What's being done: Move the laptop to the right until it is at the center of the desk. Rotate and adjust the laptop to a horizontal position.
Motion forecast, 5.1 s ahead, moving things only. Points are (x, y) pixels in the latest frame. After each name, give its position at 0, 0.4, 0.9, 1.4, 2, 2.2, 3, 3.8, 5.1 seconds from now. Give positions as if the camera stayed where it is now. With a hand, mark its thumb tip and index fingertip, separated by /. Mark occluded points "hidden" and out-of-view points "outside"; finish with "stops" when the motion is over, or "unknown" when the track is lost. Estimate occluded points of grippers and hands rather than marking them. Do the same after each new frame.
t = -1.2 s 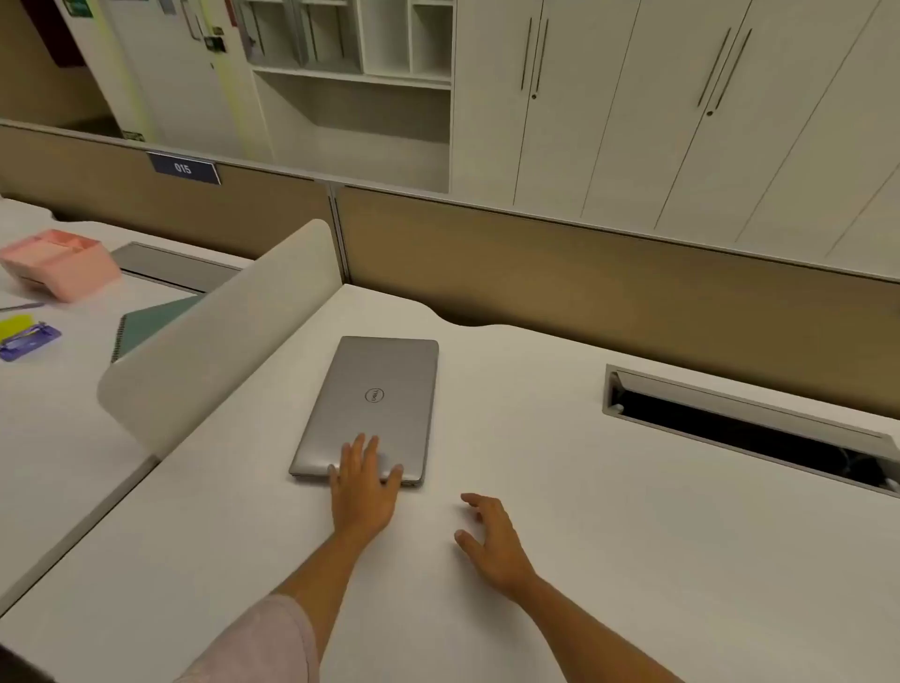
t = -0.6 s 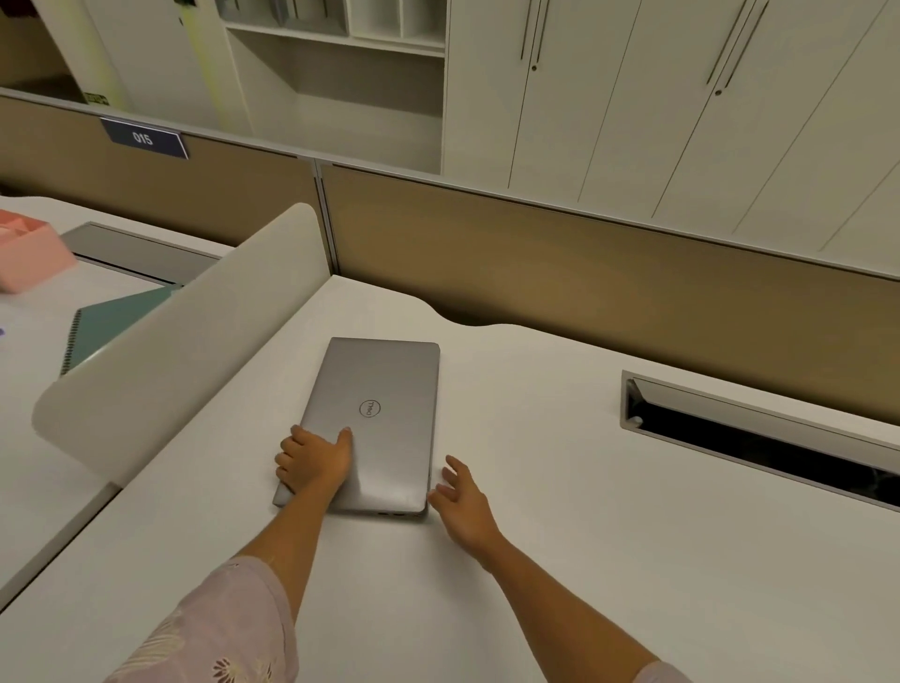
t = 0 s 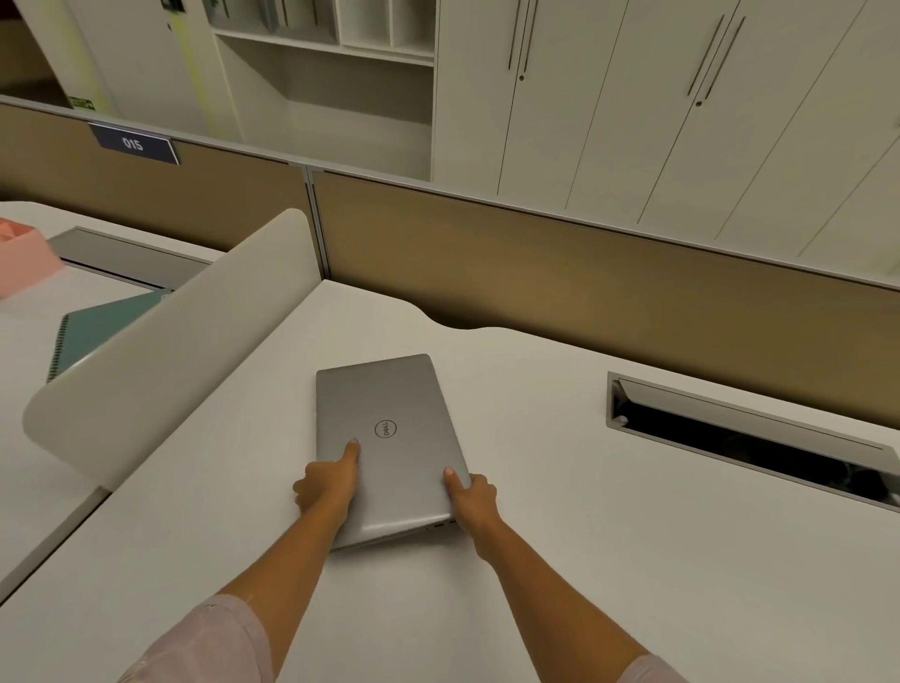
silver Dell laptop: (385, 430) (431, 464) (556, 540) (629, 612) (646, 622) (646, 624) (652, 629) (659, 630) (730, 664)
left hand: (356, 441)/(330, 477) (427, 487)/(372, 509) (554, 564)/(480, 577) (617, 648)/(538, 646) (614, 662)/(542, 645) (613, 668)/(545, 657) (570, 563)/(531, 518) (567, 564)/(516, 518) (640, 654)/(568, 579)
right hand: (444, 468)/(464, 478) (502, 506)/(515, 514) (640, 598)/(644, 608) (734, 681)/(721, 679) outside outside outside/(749, 669) outside/(635, 665) outside

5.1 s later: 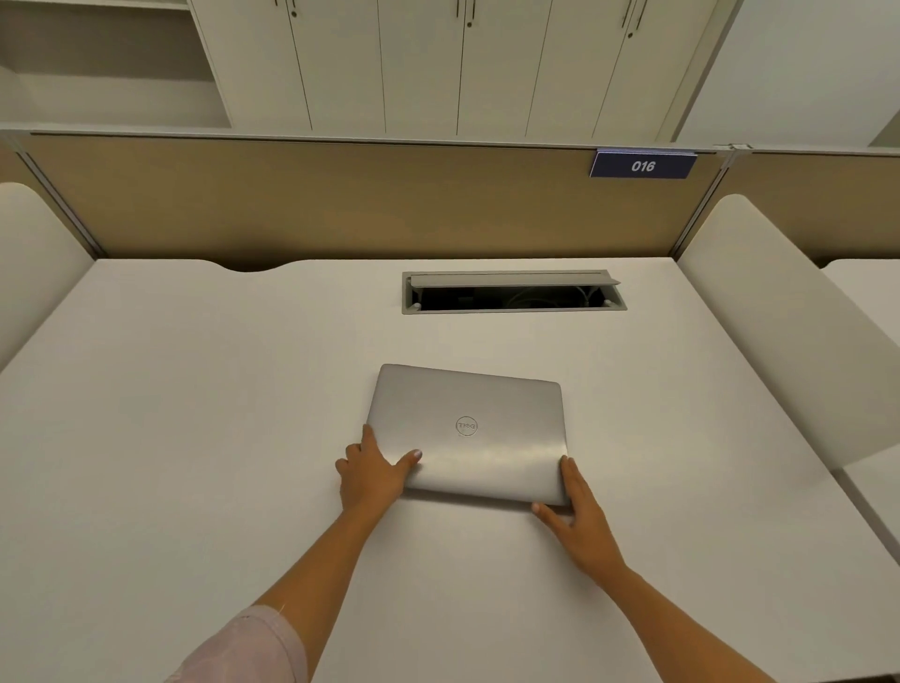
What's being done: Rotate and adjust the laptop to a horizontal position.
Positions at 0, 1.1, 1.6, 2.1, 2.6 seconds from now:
left hand: (417, 449)/(365, 425) (417, 531)/(427, 467) (394, 512)/(423, 460) (392, 495)/(420, 453) (419, 504)/(412, 464)

